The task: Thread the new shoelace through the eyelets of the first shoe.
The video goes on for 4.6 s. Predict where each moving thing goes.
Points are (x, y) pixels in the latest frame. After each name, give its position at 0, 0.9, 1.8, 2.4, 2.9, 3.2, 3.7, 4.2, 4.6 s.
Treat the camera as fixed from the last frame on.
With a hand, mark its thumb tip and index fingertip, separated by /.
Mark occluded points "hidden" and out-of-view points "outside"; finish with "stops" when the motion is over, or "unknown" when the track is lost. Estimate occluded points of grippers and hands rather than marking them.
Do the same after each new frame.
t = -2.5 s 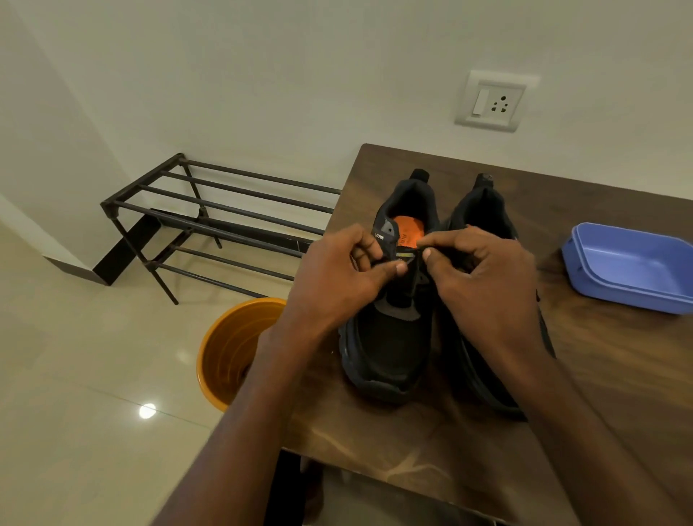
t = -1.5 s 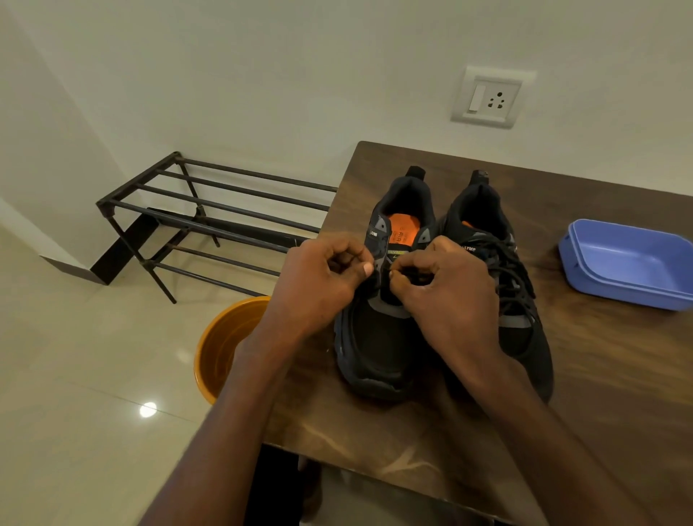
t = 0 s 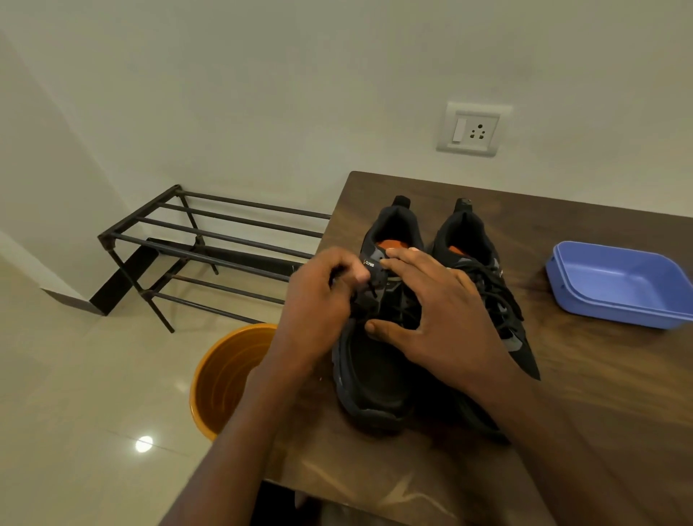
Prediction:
black sneaker with orange insole: (381, 320) (381, 319) (380, 318) (378, 322) (391, 323) (398, 324) stops
black shoelace: (374, 291) (376, 305) (367, 296) (362, 307) (395, 321) (417, 315) (452, 289) (429, 292) (427, 282)
left hand: (355, 267)/(362, 271) (368, 297)/(366, 296) (358, 277)/(353, 283) (361, 285)/(356, 293) (361, 289)/(355, 296) (368, 293)/(361, 276) (429, 284)/(436, 286) (401, 295)/(414, 289) (406, 290)/(421, 288)
right hand: (366, 322)/(383, 249) (366, 321)/(385, 249) (367, 324)/(383, 257) (370, 315)/(371, 302) (406, 311)/(417, 337) (433, 272)/(440, 286) (503, 249)/(479, 233) (464, 266)/(458, 268) (449, 262)/(444, 258)

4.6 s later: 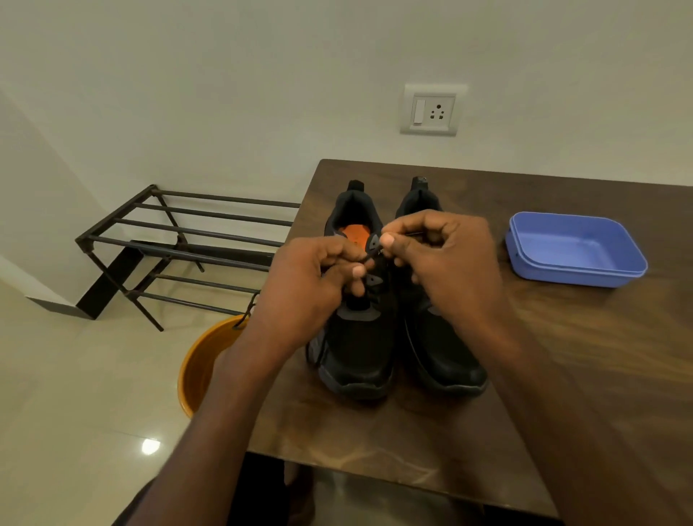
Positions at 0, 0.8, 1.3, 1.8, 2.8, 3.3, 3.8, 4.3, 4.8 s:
black shoelace: (374, 255) (346, 271) (350, 274) (360, 270) (404, 252) (399, 258) (405, 263) (378, 283) (350, 272)
left hand: (356, 264)/(370, 260) (349, 268)/(356, 260) (349, 274)/(358, 273) (352, 269)/(354, 270) (321, 268)/(332, 257) (339, 274)/(338, 271) (336, 279)/(340, 270) (332, 276)/(343, 262) (323, 225)/(357, 239)
right hand: (391, 234)/(385, 230) (386, 277)/(356, 244) (392, 265)/(371, 260) (382, 265)/(366, 256) (481, 208)/(479, 200) (447, 228)/(442, 228) (435, 247)/(435, 244) (406, 278)/(385, 271) (363, 254)/(346, 241)

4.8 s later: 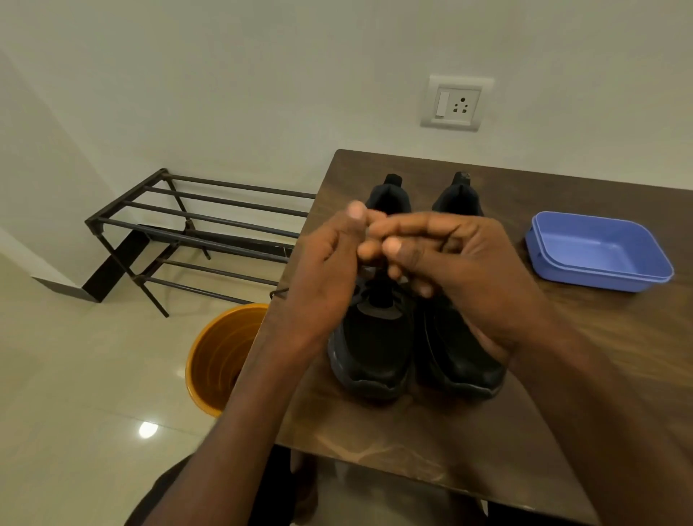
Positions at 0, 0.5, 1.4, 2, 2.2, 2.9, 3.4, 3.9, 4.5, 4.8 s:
black shoelace: (380, 264) (415, 248) (385, 252) (377, 259) (377, 260) (374, 258) (371, 260) (363, 263) (358, 250) (352, 260)
left hand: (354, 214)/(385, 230) (360, 232)/(374, 220) (375, 257)/(359, 257) (381, 255)/(366, 251) (376, 252)/(365, 245) (367, 249)/(361, 252) (357, 251)/(358, 245) (362, 256)/(363, 251) (339, 226)/(347, 227) (362, 261)/(362, 252)
right hand: (397, 246)/(380, 231) (492, 245)/(486, 225) (399, 242)/(392, 244) (383, 252)/(377, 244) (383, 261)/(379, 254) (384, 259)/(379, 254) (378, 257)/(376, 252) (372, 265)/(378, 236) (365, 277)/(381, 220) (366, 278)/(382, 220)

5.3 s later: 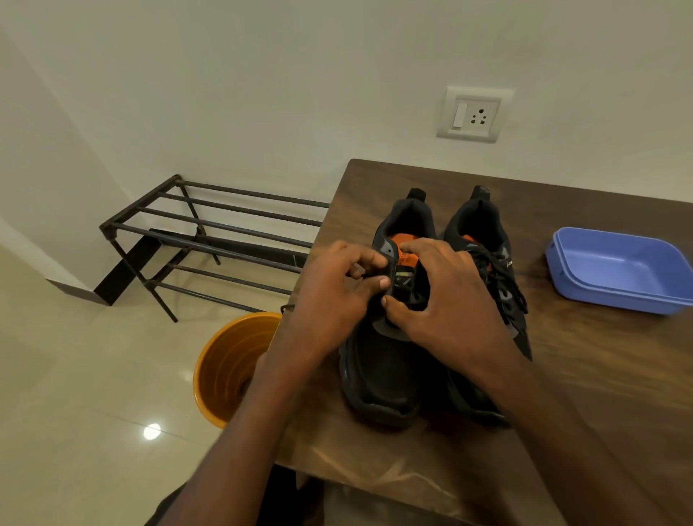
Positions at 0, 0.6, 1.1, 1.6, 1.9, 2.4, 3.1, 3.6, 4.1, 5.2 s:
black shoelace: (374, 278) (365, 282) (433, 274) (441, 264) (431, 266) (427, 266) (423, 258) (395, 270) (397, 278) (410, 289)
left hand: (382, 278)/(383, 262) (354, 280)/(360, 278) (352, 267)/(358, 262) (366, 264)/(369, 278) (430, 273)/(430, 259) (408, 269)/(411, 261) (407, 270)/(406, 250) (390, 266)/(395, 266) (405, 276)/(407, 264) (383, 274)/(402, 257)
right hand: (383, 298)/(399, 244) (365, 299)/(377, 297) (516, 224)/(508, 209) (508, 232)/(504, 234) (451, 254)/(441, 255) (455, 254)/(445, 249) (454, 255)/(436, 244) (440, 274)/(414, 239) (439, 276)/(422, 262) (438, 269)/(426, 254)

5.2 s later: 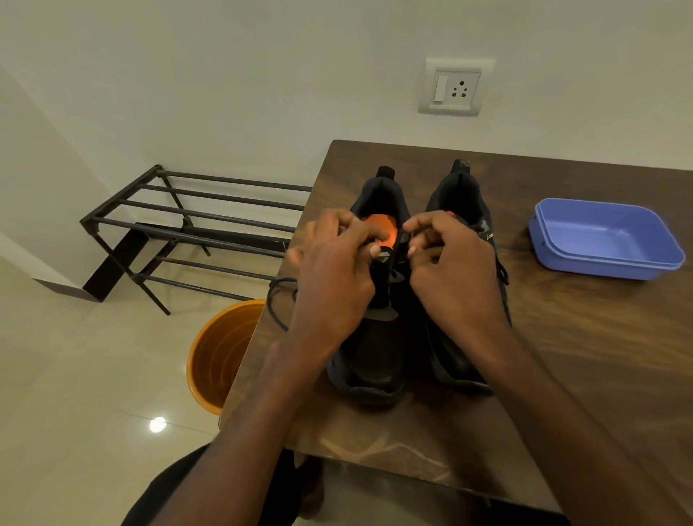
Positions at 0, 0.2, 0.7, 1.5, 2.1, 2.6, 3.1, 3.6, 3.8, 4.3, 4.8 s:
black shoelace: (390, 266) (387, 268) (398, 261) (417, 248) (422, 252) (417, 253) (388, 274) (380, 281) (380, 281) (412, 212) (387, 240)
left hand: (363, 252)/(381, 234) (349, 241)/(363, 222) (355, 257)/(362, 238) (348, 255)/(359, 236) (347, 254)/(358, 236) (344, 254)/(357, 235) (350, 255)/(359, 237) (361, 258)/(377, 245) (362, 256)/(374, 241) (364, 199)/(401, 192) (358, 216)/(362, 202)
right hand: (417, 244)/(404, 230) (399, 259)/(396, 257) (423, 234)/(430, 229) (477, 215)/(477, 213) (490, 221)/(493, 202) (458, 232)/(463, 207) (414, 256)/(418, 232) (403, 260)/(391, 228) (405, 257)/(396, 229) (437, 184)/(417, 162) (442, 217)/(437, 197)

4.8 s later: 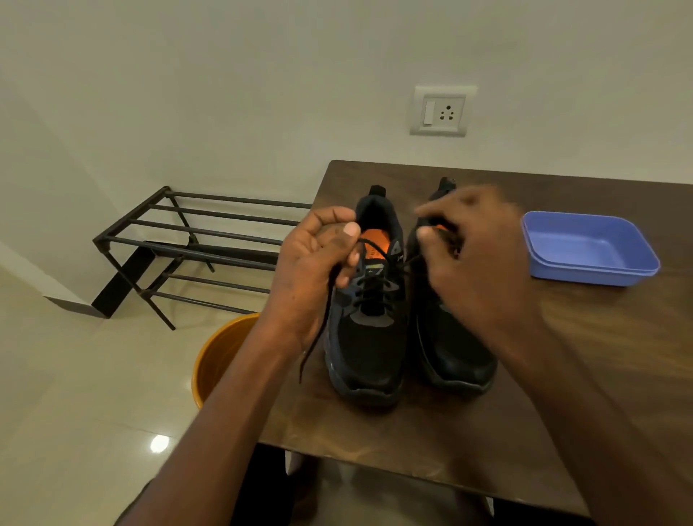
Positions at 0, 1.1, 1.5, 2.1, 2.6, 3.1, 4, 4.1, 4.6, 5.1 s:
black shoelace: (377, 252) (369, 243) (375, 241) (369, 259) (367, 264) (360, 269) (344, 262) (333, 246) (324, 263) (325, 247)
left hand: (350, 231)/(354, 219) (346, 227)/(346, 227) (366, 252)/(347, 240) (365, 257)/(349, 258) (344, 253)/(352, 244) (352, 259)/(356, 249) (335, 239)/(342, 242) (289, 216)/(302, 216) (288, 226)/(302, 224) (286, 226)/(303, 226)
right hand: (425, 230)/(422, 212) (392, 236)/(380, 230) (387, 235)/(383, 224) (376, 259)/(379, 250) (368, 260)/(371, 253) (372, 263)/(374, 250) (352, 279)/(381, 231) stops

